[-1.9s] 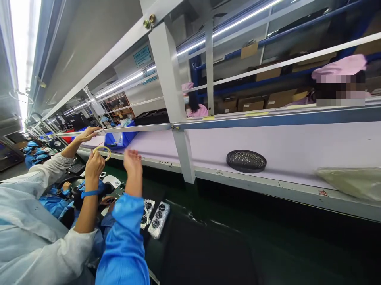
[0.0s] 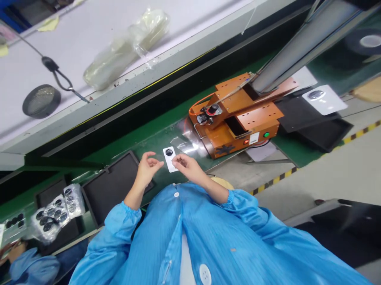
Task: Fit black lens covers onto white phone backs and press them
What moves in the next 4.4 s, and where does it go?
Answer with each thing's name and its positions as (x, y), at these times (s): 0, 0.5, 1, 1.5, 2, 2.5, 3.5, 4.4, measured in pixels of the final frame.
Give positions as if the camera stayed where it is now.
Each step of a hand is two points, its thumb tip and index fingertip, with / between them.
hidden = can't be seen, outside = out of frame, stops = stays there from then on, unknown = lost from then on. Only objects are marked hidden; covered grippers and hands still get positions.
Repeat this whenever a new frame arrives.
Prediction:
white phone back with round black lens: (171, 159) (171, 159) (171, 159) (171, 159) (171, 159) (171, 159) (193, 172) (192, 171)
clear round protective film: hidden (154, 178) (152, 181) (153, 174) (150, 183) (175, 171) (201, 164) (187, 169)
left hand: (163, 161)/(155, 155) (159, 179)/(148, 161) (153, 175)/(154, 175) (156, 179)/(158, 172) (147, 179)/(153, 180) (166, 173)/(169, 174) (189, 169)/(176, 161) (198, 181)/(190, 174)
right hand: (172, 163)/(173, 164) (157, 175)/(161, 176) (158, 171)/(164, 173) (160, 171)/(159, 171) (161, 172)/(160, 170) (178, 167)/(180, 172) (199, 160)/(201, 163) (186, 164)/(189, 166)

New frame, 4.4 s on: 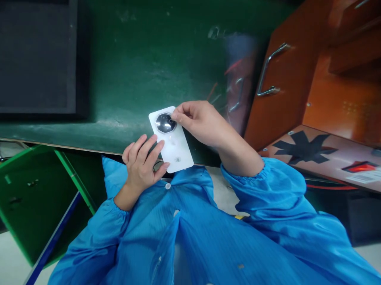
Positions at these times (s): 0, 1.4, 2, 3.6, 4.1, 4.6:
white phone back with round black lens: (171, 140) (171, 139) (168, 137) (380, 86) outside outside
left hand: (169, 163)/(164, 141) (168, 162)/(164, 141) (165, 164)/(162, 139) (186, 143)/(188, 133) (187, 142)/(188, 133) (294, 144)/(303, 81)
right hand: (171, 115)/(174, 124) (174, 115)/(175, 121) (176, 167)/(174, 148) outside unknown

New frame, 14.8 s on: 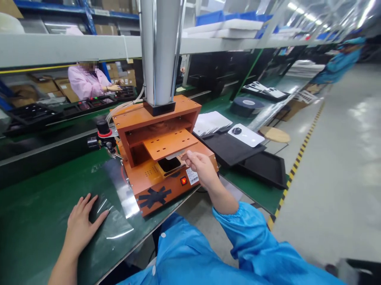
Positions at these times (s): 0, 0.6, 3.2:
left hand: (105, 209)/(97, 197) (104, 209)/(96, 198) outside
right hand: (188, 150)/(189, 163) (186, 144)/(184, 155) outside

